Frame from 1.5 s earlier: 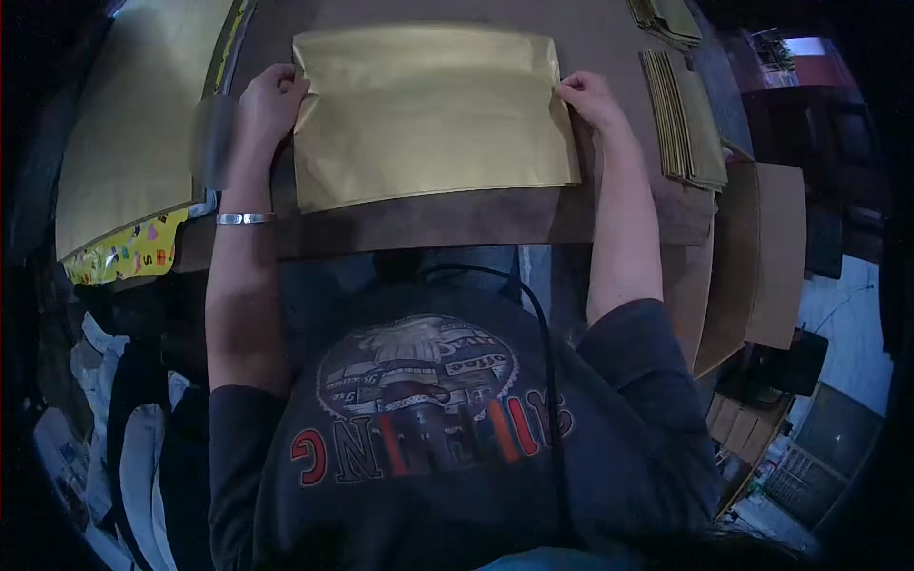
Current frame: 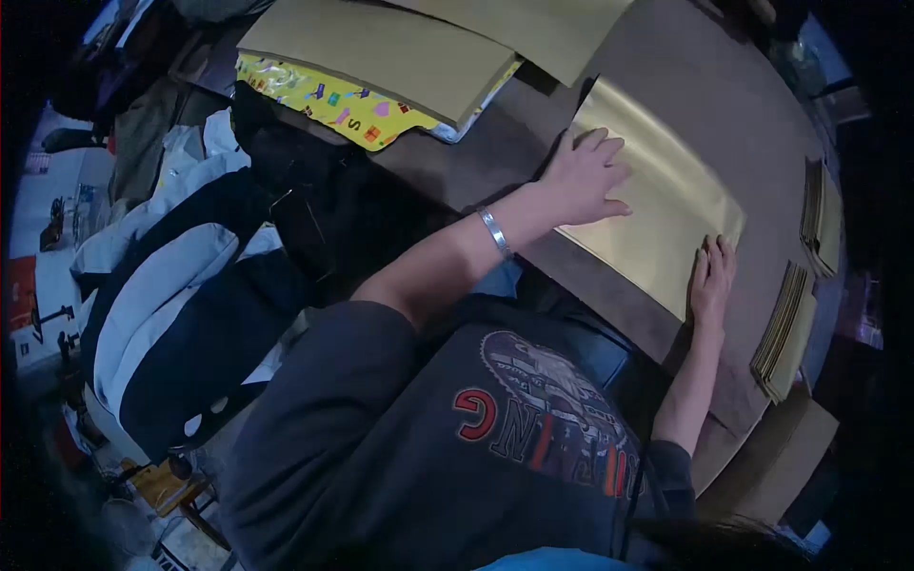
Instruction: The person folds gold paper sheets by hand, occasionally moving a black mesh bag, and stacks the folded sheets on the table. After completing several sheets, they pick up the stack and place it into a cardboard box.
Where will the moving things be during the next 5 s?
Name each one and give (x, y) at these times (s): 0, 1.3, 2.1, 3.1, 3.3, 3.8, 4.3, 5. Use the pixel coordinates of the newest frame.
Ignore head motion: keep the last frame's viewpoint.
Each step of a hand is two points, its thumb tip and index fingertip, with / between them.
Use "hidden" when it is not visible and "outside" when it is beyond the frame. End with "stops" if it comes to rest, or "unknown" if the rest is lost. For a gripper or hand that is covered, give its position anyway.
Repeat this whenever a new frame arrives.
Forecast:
black mesh bag: (293, 154) (298, 167) (239, 182) (350, 139) (421, 127) (496, 132) (519, 150) (546, 135)
left hand: (625, 214)/(627, 171) (259, 150)/(229, 158) (216, 189)/(220, 181) (298, 99)/(320, 86) (370, 65)/(393, 59) (500, 59)/(512, 67) (554, 95)/(547, 76) (526, 262)/(559, 212)

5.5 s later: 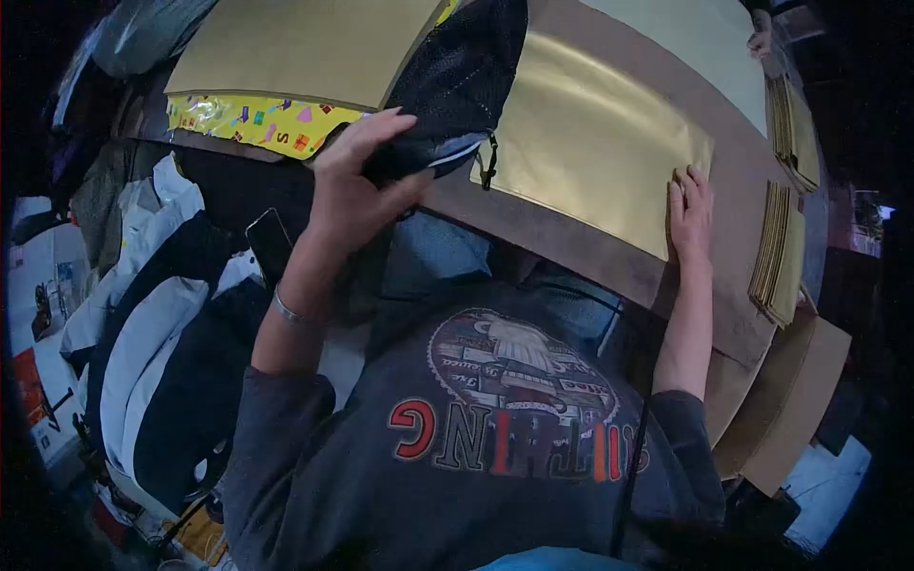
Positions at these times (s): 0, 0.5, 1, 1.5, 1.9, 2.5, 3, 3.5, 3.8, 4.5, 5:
black mesh bag: (450, 93) (391, 74) (397, 112) (406, 106) (427, 79) (396, 74) (208, 26) (233, 62) (240, 54) (268, 38) (262, 45)
left hand: (418, 169)/(411, 117) (307, 102)/(331, 90) (322, 182)/(316, 161) (338, 161)/(327, 115) (415, 170)/(424, 117) (330, 56)/(324, 51) (148, 41)/(142, 48) (197, 79)/(192, 85) (195, 85)/(197, 81) (211, 18)/(215, 38) (206, 29)/(218, 32)

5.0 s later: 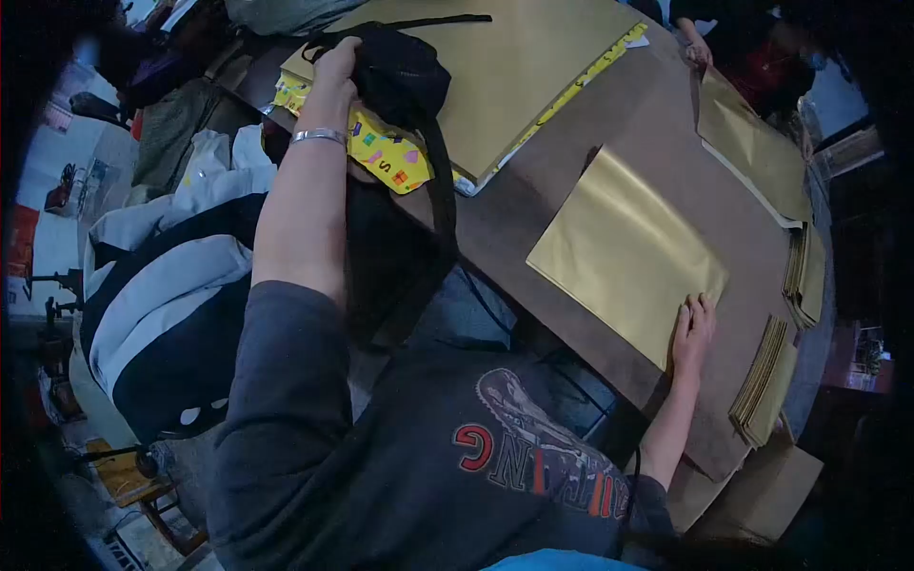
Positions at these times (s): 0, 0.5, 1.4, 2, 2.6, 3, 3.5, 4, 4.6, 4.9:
black mesh bag: (393, 76) (279, 141) (298, 183) (302, 174) stops
left hand: (356, 36)/(362, 43) (227, 118)/(236, 114) (263, 173)/(269, 168) (540, 258)/(552, 238) (548, 288)/(571, 263) (545, 282)/(570, 267) (541, 270)/(565, 266) (546, 268)/(554, 262) (539, 274)/(542, 267) (539, 276)/(543, 269)
right hand: (686, 310)/(694, 299) (687, 308)/(693, 297) (688, 310)/(694, 298) (686, 309)/(693, 297) (686, 310)/(693, 297) (660, 313)/(669, 296) (591, 311)/(604, 293) (584, 312)/(595, 289) stops

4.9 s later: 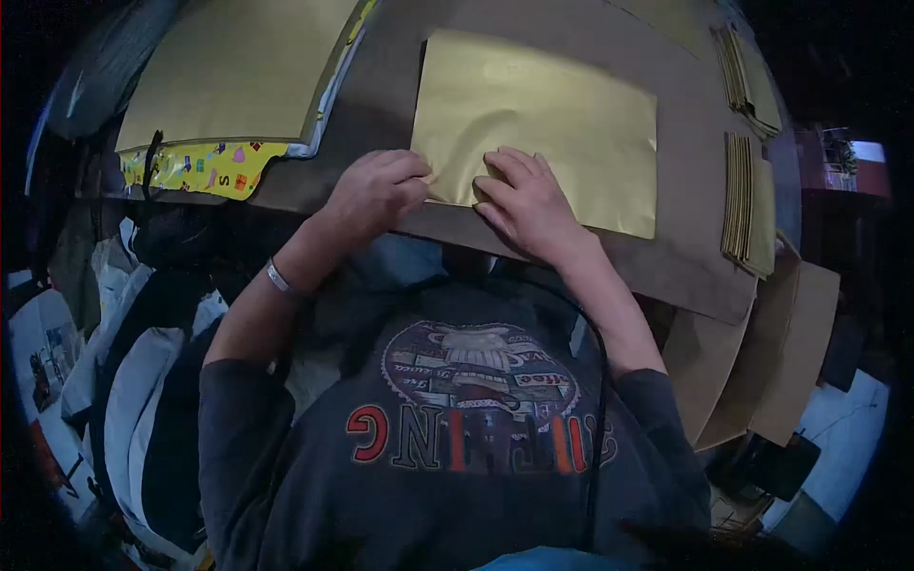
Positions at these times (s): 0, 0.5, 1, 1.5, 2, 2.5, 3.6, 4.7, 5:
left hand: (417, 199)/(418, 189) (421, 198)/(425, 189) (423, 210)/(425, 197) (428, 207)/(424, 197) (575, 210)/(586, 176) (548, 164)/(541, 114) (487, 82)/(468, 36) (613, 109)/(610, 77) (560, 86)/(546, 47)
right hand: (489, 207)/(487, 184) (487, 209)/(491, 189) (478, 184)/(486, 149) (617, 163)/(633, 142) (620, 164)/(633, 144) (620, 164)/(635, 142) (573, 128)/(589, 106) (628, 99)/(646, 86) (627, 99)/(645, 87)

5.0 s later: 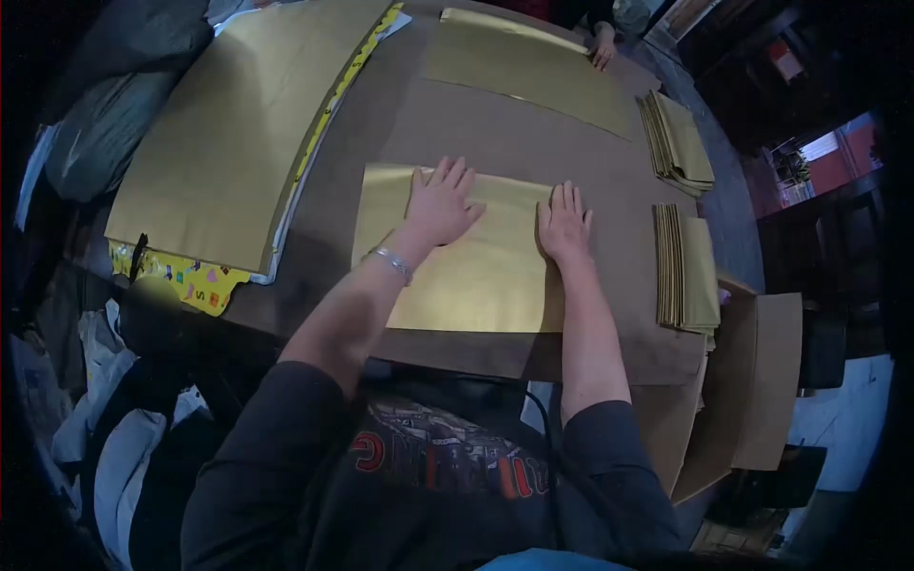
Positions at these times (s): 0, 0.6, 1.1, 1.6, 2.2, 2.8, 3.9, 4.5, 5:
gold paper sheet: (460, 248) (456, 251) (471, 252) (505, 241) (540, 242) (503, 309) (481, 324) (499, 276) (479, 269)
left hand: (478, 205)/(466, 168) (410, 200)/(391, 162) (458, 196)/(454, 172) (527, 175)/(516, 168) (430, 204)/(430, 211) (409, 326)/(425, 303) (391, 329)/(406, 314) (399, 310)/(398, 304) (407, 303)/(398, 259)
right hand: (544, 203)/(563, 186) (550, 276)/(574, 247) (562, 335)/(577, 315) (581, 308)/(610, 290) (606, 348)/(612, 345) (560, 375)/(579, 337) (534, 351)/(529, 330) (558, 329)/(555, 318) (554, 306)/(556, 301)

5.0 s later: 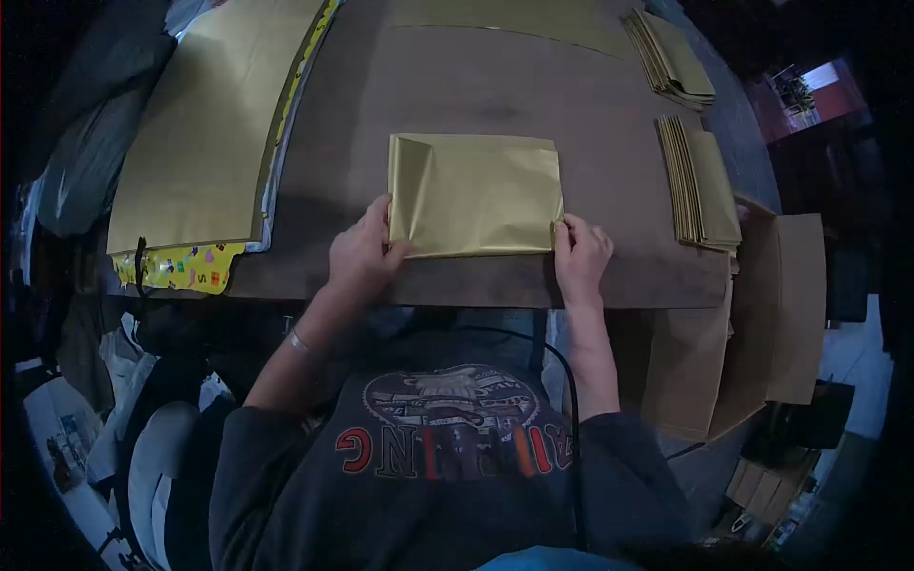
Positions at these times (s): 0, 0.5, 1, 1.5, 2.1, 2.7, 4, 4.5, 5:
left hand: (404, 241)/(387, 198) (399, 143)/(390, 124) (405, 140)/(395, 136) (405, 142)/(394, 136) (402, 140)/(393, 137) (441, 186)/(424, 139) (420, 241)/(418, 208) (406, 264)/(405, 239) (404, 259)/(409, 238)
right hand: (561, 226)/(563, 221) (563, 207)/(569, 213) (568, 204)/(569, 215) (544, 185)/(557, 175) (489, 174)/(521, 140) (490, 173)/(518, 139) (410, 215)/(429, 175) (524, 206)/(543, 175) (436, 247)/(436, 218)

